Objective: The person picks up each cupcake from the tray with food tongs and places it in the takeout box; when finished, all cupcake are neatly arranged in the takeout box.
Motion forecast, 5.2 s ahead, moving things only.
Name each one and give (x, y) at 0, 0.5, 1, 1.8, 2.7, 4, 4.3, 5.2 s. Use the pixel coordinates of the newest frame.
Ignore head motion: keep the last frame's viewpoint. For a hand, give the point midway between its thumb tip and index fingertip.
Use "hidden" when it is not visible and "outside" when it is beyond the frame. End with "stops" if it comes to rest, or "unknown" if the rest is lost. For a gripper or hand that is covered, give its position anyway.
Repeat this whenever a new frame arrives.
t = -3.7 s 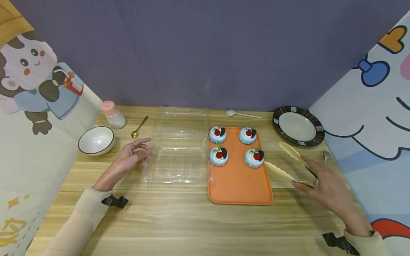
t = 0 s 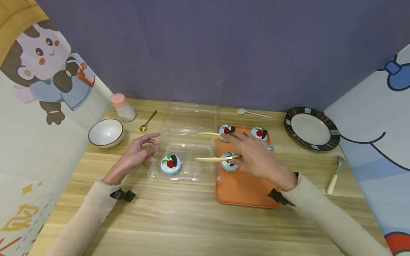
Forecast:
yellow-tipped food tongs: (231, 149) (273, 168) (264, 173) (269, 163) (221, 146) (212, 147) (215, 146) (267, 143)
blue cupcake with cherry: (229, 163) (229, 163) (229, 163) (238, 151) (190, 145) (183, 148) stops
right hand: (227, 150) (269, 167) (259, 171) (267, 162) (218, 148) (205, 149) (208, 148) (264, 142)

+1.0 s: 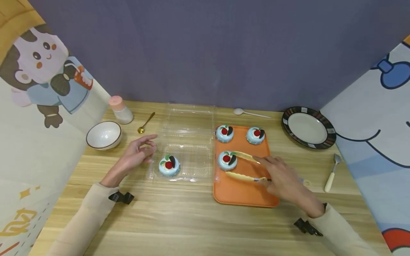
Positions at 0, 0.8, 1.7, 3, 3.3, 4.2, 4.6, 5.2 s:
yellow-tipped food tongs: (261, 172) (266, 162) (219, 147) (210, 147) (212, 146) (264, 143) (288, 146) (280, 147)
blue cupcake with cherry: (227, 161) (234, 151) (187, 146) (181, 149) stops
right hand: (257, 171) (264, 161) (216, 148) (203, 149) (206, 148) (261, 141) (286, 143) (279, 146)

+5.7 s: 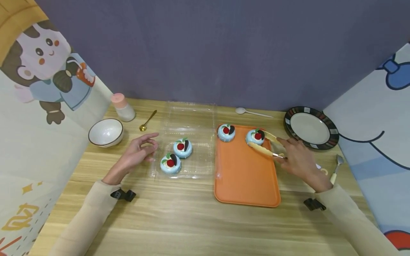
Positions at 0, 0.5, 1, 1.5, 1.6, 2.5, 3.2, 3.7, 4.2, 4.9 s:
yellow-tipped food tongs: (279, 149) (277, 154) (259, 158) (225, 160) (222, 160) (219, 158) (253, 138) (259, 143) stops
blue cupcake with cherry: (256, 138) (251, 142) (228, 147) (197, 161) (194, 162) (191, 164) stops
right hand: (280, 148) (277, 153) (256, 158) (224, 161) (220, 162) (217, 161) (250, 138) (257, 142) stops

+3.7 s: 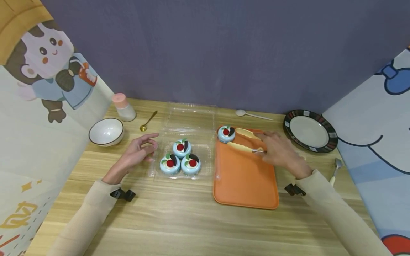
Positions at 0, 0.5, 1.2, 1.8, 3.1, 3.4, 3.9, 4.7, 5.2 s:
yellow-tipped food tongs: (259, 144) (253, 143) (256, 143) (263, 144) (230, 147) (228, 146) (224, 144) (244, 147) (277, 155)
blue cupcake with cherry: (226, 134) (226, 134) (231, 134) (235, 133) (203, 147) stops
right hand: (257, 144) (251, 141) (254, 142) (260, 143) (228, 147) (226, 147) (224, 146) (239, 147) (274, 152)

